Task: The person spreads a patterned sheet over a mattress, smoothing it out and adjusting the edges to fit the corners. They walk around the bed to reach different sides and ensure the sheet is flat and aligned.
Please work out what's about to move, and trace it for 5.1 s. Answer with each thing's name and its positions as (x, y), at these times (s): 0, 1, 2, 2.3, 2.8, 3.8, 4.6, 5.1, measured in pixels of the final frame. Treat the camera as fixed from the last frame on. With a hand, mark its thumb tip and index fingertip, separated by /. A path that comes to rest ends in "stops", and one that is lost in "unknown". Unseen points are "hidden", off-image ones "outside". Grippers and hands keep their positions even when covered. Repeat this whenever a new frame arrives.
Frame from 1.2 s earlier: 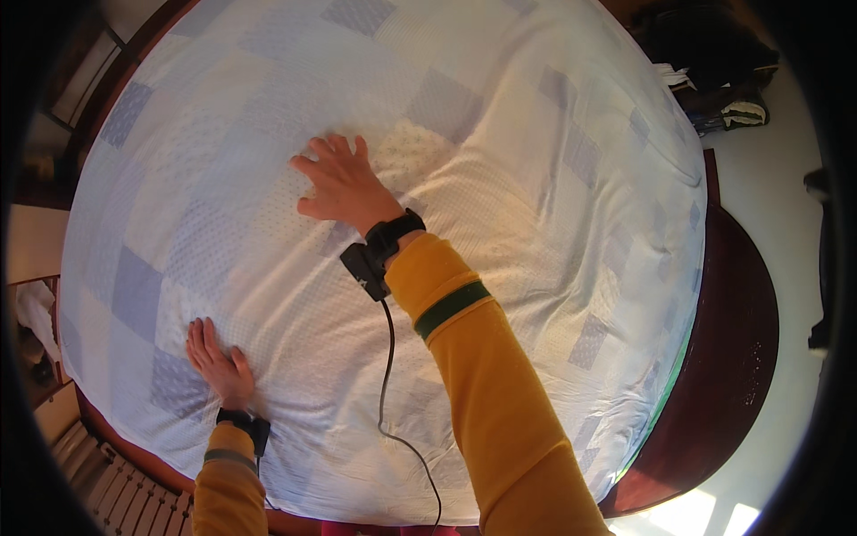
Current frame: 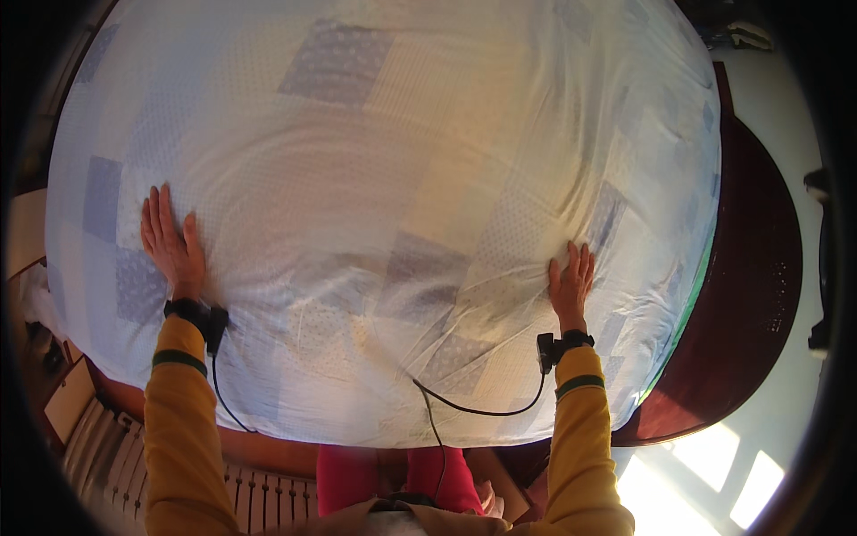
blue and white patchwork sheet: (382, 167) (477, 262) (551, 311) (572, 320) (583, 283) (576, 110) (539, 86) (585, 131)
left hand: (189, 214)/(165, 188) (404, 373)/(391, 349) (488, 439)/(497, 425) (508, 396)/(523, 370) (525, 268)/(518, 239) (551, 262)/(551, 231) (550, 267)/(546, 240) (538, 269)/(533, 239)
right hand: (551, 261)/(571, 241) (400, 358)/(399, 318) (558, 419)/(575, 404) (565, 408)/(585, 395) (603, 390)/(612, 385) (583, 118)/(595, 85) (665, 201)/(678, 183) (597, 127)/(609, 103)

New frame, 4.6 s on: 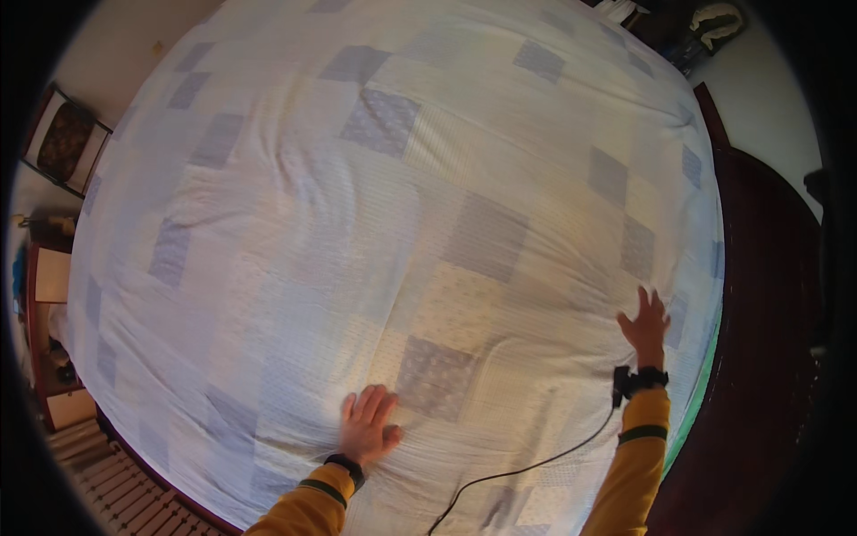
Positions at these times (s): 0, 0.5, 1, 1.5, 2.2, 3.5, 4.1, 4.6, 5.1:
blue and white patchwork sheet: (382, 221) (442, 265) (462, 308) (469, 384) (474, 461) (560, 483) (554, 495) (573, 438) (594, 328)
left hand: (397, 427)/(392, 399) (386, 427)/(378, 396) (384, 420)/(377, 387) (384, 414)/(379, 380) (379, 398)/(385, 375) (536, 425)/(550, 402) (535, 426)/(549, 403) (530, 434)/(549, 413) (527, 445)/(539, 419)
right hand: (619, 320)/(641, 287) (461, 255)/(485, 214) (487, 348)/(515, 311) (631, 429)/(649, 429) (583, 493)/(608, 488) outside/(562, 530) outside outside (561, 381)/(579, 349)

